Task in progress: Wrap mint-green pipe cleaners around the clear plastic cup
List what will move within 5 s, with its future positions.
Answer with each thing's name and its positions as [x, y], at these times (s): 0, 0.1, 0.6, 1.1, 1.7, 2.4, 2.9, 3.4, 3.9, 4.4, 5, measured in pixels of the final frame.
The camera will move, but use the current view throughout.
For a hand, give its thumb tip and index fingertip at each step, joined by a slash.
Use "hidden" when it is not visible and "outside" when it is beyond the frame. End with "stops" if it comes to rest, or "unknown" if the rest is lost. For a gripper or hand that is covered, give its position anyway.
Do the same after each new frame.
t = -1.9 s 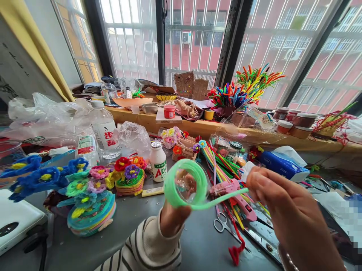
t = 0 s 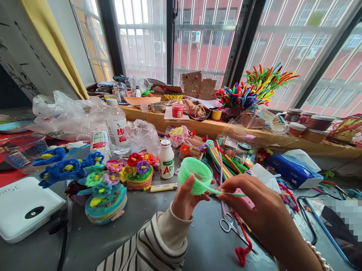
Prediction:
clear plastic cup wrapped in mint green: [195, 175] [196, 175] [200, 177] [206, 183] [209, 186] [209, 189] [202, 180] [188, 175] [180, 173] [187, 182] [184, 177]
mint-green pipe cleaner: [219, 193] [221, 193] [219, 191] [224, 192] [230, 192] [234, 199] [222, 194] [225, 180] [216, 168] [231, 193] [229, 176]
left hand: [193, 174]/[206, 175] [192, 174]/[206, 175] [196, 175]/[207, 176] [197, 176]/[217, 184] [193, 176]/[222, 192] [191, 174]/[223, 195] [196, 175]/[208, 178] [181, 170]/[196, 173] [181, 174]/[184, 169] [183, 196]/[183, 176] [186, 181]/[186, 170]
right hand: [220, 198]/[223, 192] [218, 201]/[223, 194] [225, 195]/[223, 196] [228, 195]/[227, 197] [232, 195]/[235, 198] [236, 199]/[237, 201] [226, 195]/[222, 195] [240, 182]/[238, 184] [231, 181]/[230, 177] [218, 210]/[215, 196] [260, 172]/[267, 159]

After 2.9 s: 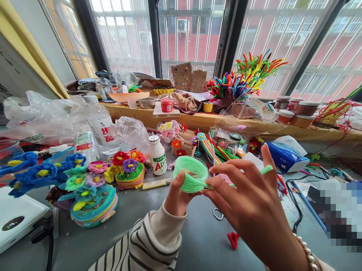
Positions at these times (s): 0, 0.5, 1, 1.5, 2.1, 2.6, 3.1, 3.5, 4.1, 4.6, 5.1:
clear plastic cup wrapped in mint green: [191, 174] [177, 170] [167, 169] [174, 177] [172, 172] [186, 174] [197, 181] [198, 182] [190, 173] [196, 176] [188, 170]
mint-green pipe cleaner: [208, 186] [213, 171] [204, 161] [217, 184] [215, 167] [204, 184] [206, 188] [208, 188] [220, 185] [209, 187] [213, 209]
left hand: [183, 169]/[197, 171] [169, 165]/[186, 167] [167, 169]/[171, 164] [170, 192]/[171, 171] [172, 177]/[174, 166] [196, 179]/[193, 169] [192, 172]/[205, 174] [195, 177]/[207, 177] [184, 167]/[197, 167] [188, 172]/[200, 168] [184, 171]/[192, 162]
right hand: [212, 187]/[209, 187] [226, 173]/[225, 174] [218, 172]/[218, 168] [203, 202]/[201, 189] [245, 161]/[251, 147] [204, 190]/[202, 176] [207, 191]/[207, 194] [209, 189]/[208, 193] [217, 196]/[216, 175] [212, 187]/[212, 195] [245, 243]/[233, 231]

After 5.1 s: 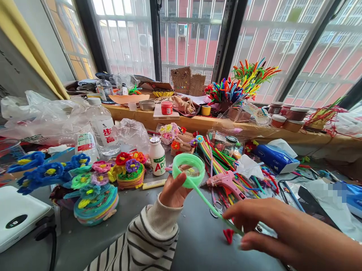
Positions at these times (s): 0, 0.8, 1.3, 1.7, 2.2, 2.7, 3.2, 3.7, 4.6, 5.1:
clear plastic cup wrapped in mint green: [188, 170] [181, 166] [187, 171] [191, 174] stops
mint-green pipe cleaner: [210, 205] [222, 171] [231, 181] [235, 181] [247, 194] [246, 196] [247, 196] [247, 195] stops
pink hot glue gun: [227, 182] [222, 179] [247, 166] [258, 173] [254, 183] [256, 185] [256, 185] [258, 185] [259, 184] [261, 184]
left hand: [184, 171]/[191, 163] [168, 165]/[187, 158] [176, 171]/[191, 161] [183, 174]/[194, 164] [192, 177]/[199, 166] [192, 177]/[198, 167] [192, 176]/[197, 167] [191, 175]/[197, 165] stops
right hand: [239, 234]/[229, 224] [224, 183]/[228, 183] [244, 173]/[251, 168] [238, 179]/[258, 176] [235, 185]/[254, 186] [239, 190]/[256, 188] [240, 190]/[257, 188] [243, 191]/[258, 196] [244, 189]/[260, 200] [243, 188]/[263, 202]

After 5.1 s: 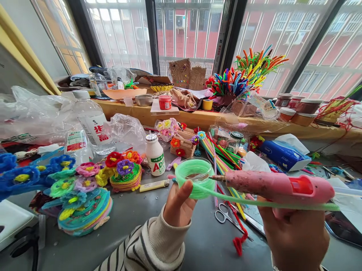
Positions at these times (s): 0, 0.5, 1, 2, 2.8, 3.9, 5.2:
clear plastic cup wrapped in mint green: [195, 178] [194, 178] [194, 178] [194, 178] [195, 180] [198, 183] [198, 186]
mint-green pipe cleaner: [260, 203] [259, 202] [259, 202] [255, 202] [251, 202] [265, 220] [214, 241]
pink hot glue gun: [278, 188] [279, 187] [279, 187] [279, 184] [282, 185] [290, 188] [292, 189]
left hand: [190, 180]/[198, 165] [191, 179]/[198, 166] [189, 179]/[199, 165] [186, 179]/[196, 163] [178, 180]/[195, 169] [181, 185]/[202, 171] [174, 181]/[205, 172]
right hand: [256, 193]/[280, 209] [254, 192]/[277, 203] [257, 191]/[276, 200] [258, 190]/[285, 184] [263, 189]/[281, 200] [274, 193]/[293, 186] [277, 196]/[287, 198]

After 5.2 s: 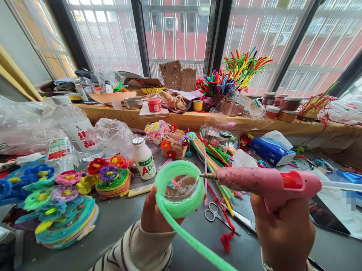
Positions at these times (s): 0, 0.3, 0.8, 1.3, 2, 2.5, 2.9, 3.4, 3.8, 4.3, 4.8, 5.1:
clear plastic cup wrapped in mint green: [180, 188] [180, 188] [179, 188] [179, 189] [182, 194] [163, 176] [141, 166] [154, 171] [159, 174] [172, 179] [179, 187] [182, 191]
mint-green pipe cleaner: [192, 242] [184, 240] [171, 236] [166, 236] [166, 239] [202, 223] [185, 165] [198, 177] [188, 186] [195, 186] [203, 191] [203, 195]
pink hot glue gun: [270, 184] [270, 184] [269, 184] [269, 184] [269, 183] [258, 166] [216, 188] [225, 212] stops
left hand: [156, 185]/[188, 173] [156, 185]/[185, 175] [159, 182]/[188, 177] [162, 182]/[189, 174] [159, 184]/[194, 179] [145, 174]/[171, 166] [123, 167]/[141, 157] [141, 170]/[155, 163] [147, 173]/[161, 165] [156, 175]/[176, 168] [157, 179]/[186, 174] [161, 179]/[189, 178]
right hand: [256, 192]/[267, 193] [256, 192]/[266, 188] [256, 192]/[266, 187] [256, 191]/[266, 197] [257, 194]/[264, 191] [243, 177]/[254, 180] [219, 195]/[222, 189] [207, 206]/[215, 183] [193, 190]/[197, 192] [202, 184]/[202, 191] [204, 190]/[206, 176] [205, 193]/[198, 176]

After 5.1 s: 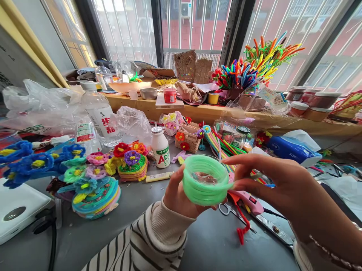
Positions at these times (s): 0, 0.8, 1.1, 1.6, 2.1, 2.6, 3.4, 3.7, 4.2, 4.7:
clear plastic cup wrapped in mint green: [205, 180] [208, 185] [208, 184] [211, 174] [209, 173] [207, 173] [208, 173] [205, 173] [202, 173] [200, 170]
mint-green pipe cleaner: [230, 185] [230, 186] [229, 188] [229, 178] [226, 179] [223, 182] [222, 185] [230, 185] [235, 207] [236, 196]
left hand: [184, 166]/[212, 167] [188, 166]/[228, 188] [189, 161]/[227, 187] [187, 167]/[220, 172] [197, 180]/[216, 174] [198, 177]/[212, 172] [198, 175]/[213, 172] [193, 173]/[212, 171] [185, 172]/[211, 168] [189, 172]/[206, 166]
right hand: [232, 183]/[224, 166] [229, 191]/[225, 186] [226, 194]/[224, 188] [227, 182]/[225, 176] [227, 184]/[224, 180] [224, 186]/[220, 181] [221, 189]/[219, 182] [222, 188]/[212, 174] [236, 185]/[241, 193] [251, 213]/[250, 193]

